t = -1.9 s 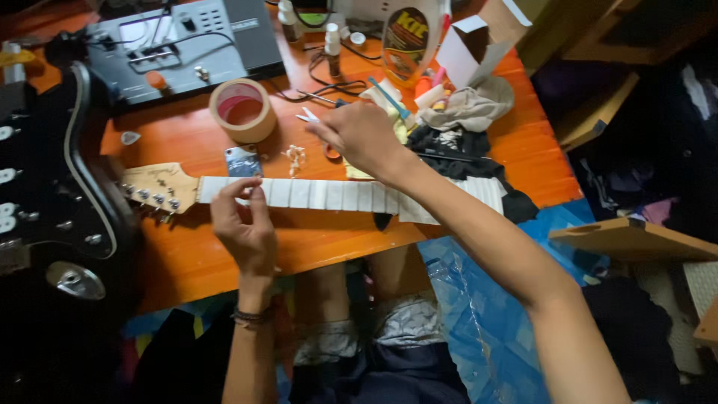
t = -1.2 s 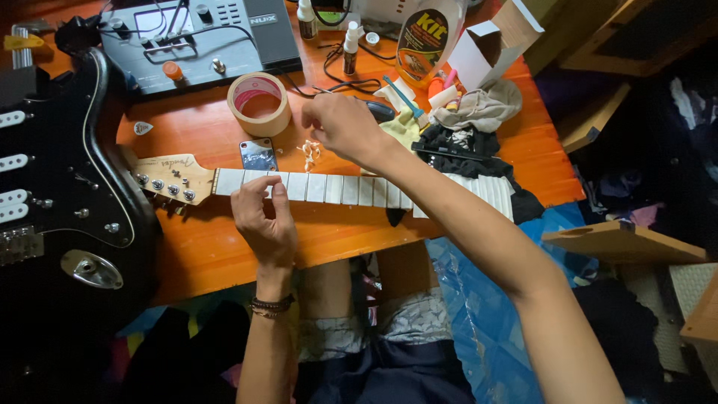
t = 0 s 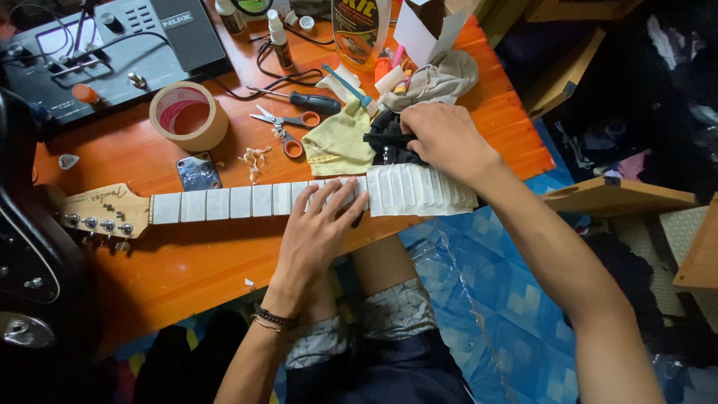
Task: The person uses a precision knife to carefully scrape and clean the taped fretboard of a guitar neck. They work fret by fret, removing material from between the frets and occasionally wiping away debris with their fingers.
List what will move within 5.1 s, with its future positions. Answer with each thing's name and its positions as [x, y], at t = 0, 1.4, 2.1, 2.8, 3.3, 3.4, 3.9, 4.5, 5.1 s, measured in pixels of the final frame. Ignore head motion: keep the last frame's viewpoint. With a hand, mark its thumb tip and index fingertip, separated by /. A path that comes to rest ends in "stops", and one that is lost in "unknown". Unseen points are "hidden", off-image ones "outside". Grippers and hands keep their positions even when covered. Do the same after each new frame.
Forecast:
black precision knife: [395, 139] [429, 209] [403, 218] [398, 222] [398, 228] [399, 229] [392, 234] [389, 239] [391, 240]
left hand: [346, 219]/[363, 196] [365, 178]/[362, 177] stops
right hand: [411, 146]/[413, 133] [402, 192]/[408, 184] [385, 197]/[385, 192] [383, 196]/[382, 195] [383, 202]/[386, 200] [383, 203]/[384, 201] [380, 206]/[381, 208] stops

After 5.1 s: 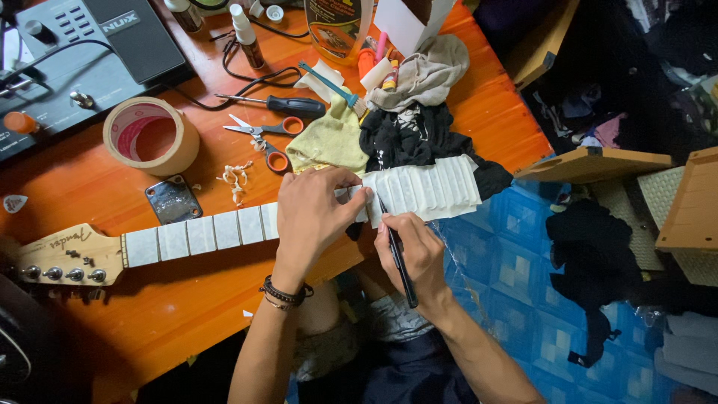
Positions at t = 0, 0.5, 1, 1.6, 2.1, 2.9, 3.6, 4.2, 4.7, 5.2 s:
black precision knife: [398, 257] [398, 261] [402, 268] [406, 281] [406, 287] [452, 244] [447, 160] [428, 139] [420, 126] [391, 124]
right hand: [379, 224]/[381, 225] [381, 231]/[382, 231] [383, 236]/[383, 234] [385, 247]/[387, 245] [387, 254]/[387, 253] [414, 223]/[419, 217] [422, 168]/[417, 162] [398, 156]/[396, 142] [390, 144]/[395, 143] [371, 155]/[376, 145]

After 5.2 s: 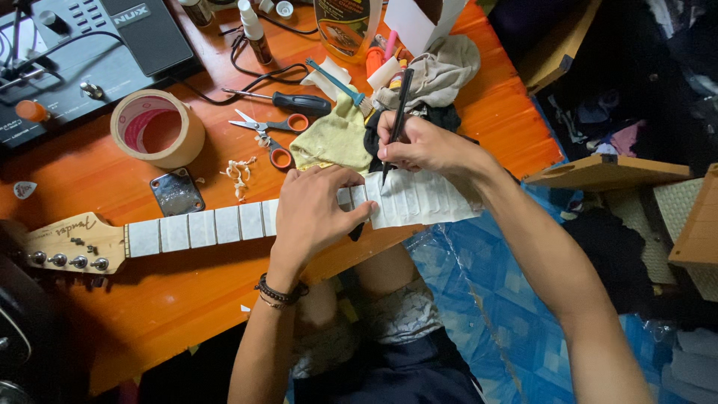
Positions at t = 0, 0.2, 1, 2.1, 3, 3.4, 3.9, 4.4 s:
black precision knife: [397, 126] [397, 125] [390, 123] [386, 119] [383, 120] [380, 121] [379, 116] [380, 112]
right hand: [376, 156]/[382, 146] [375, 155]/[381, 144] [371, 153]/[374, 144] [368, 149]/[372, 139] [367, 151]/[374, 141] [362, 149]/[370, 143] [361, 143]/[368, 136] [364, 141]/[368, 131]

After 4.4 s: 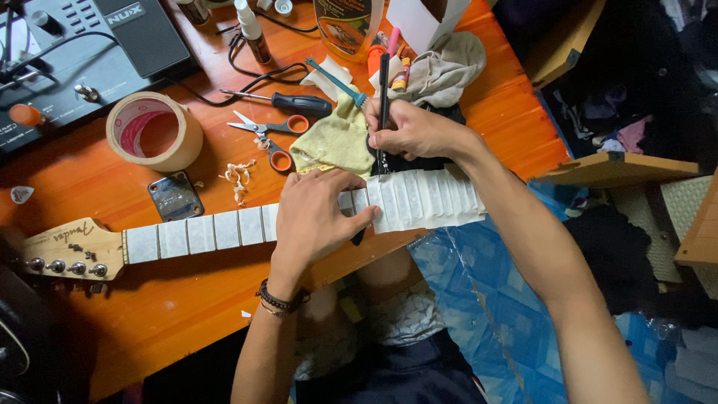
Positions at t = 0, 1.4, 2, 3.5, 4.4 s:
black precision knife: [383, 112] [457, 181] [444, 215] [420, 241] [404, 251]
right hand: [366, 142]/[370, 132] [417, 177]/[415, 175] [406, 197]/[410, 190] [395, 206]/[397, 210] [386, 214]/[387, 221]

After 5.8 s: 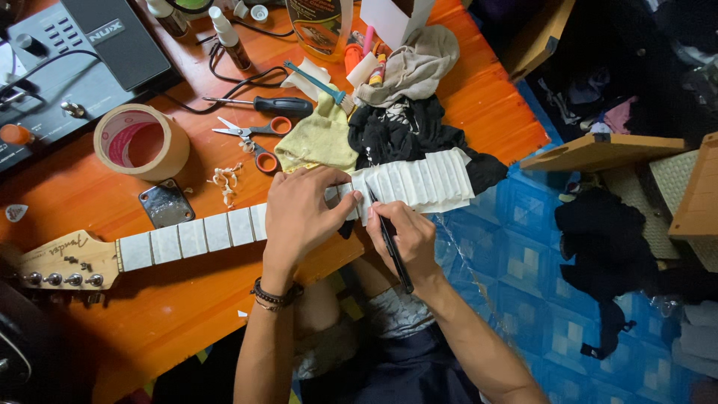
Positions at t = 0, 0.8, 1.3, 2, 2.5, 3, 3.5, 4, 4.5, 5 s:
black precision knife: [390, 241] [395, 260] [399, 276] [399, 284] [422, 291] [451, 155] [398, 116] [380, 114] [360, 113] [362, 110]
right hand: [368, 208]/[372, 213] [371, 226]/[374, 230] [374, 239]/[377, 243] [374, 251]/[377, 256] [395, 258]/[396, 260] [416, 162]/[411, 161] [377, 157]/[379, 149] [368, 158]/[366, 148] [359, 153]/[355, 140] [355, 147]/[352, 135]

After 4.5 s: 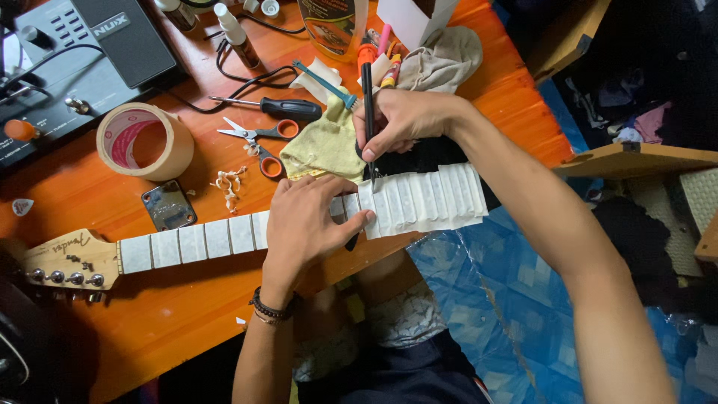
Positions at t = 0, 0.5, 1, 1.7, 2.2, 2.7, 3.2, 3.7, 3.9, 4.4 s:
black precision knife: [369, 121] [371, 118] [372, 116] [420, 125] [408, 196] [410, 198] [399, 186] [398, 185] [399, 190] [398, 199]
left hand: [367, 213]/[357, 194] [367, 212]/[358, 194] [367, 215]/[355, 195] [356, 190]/[353, 190] stops
right hand: [366, 164]/[362, 149] [361, 158]/[360, 144] [360, 155]/[361, 142] [380, 141]/[377, 130] [382, 193]/[384, 185] [383, 196]/[388, 194] [375, 196]/[377, 185] [370, 196]/[375, 185] [371, 191]/[377, 186] [376, 194]/[378, 194]

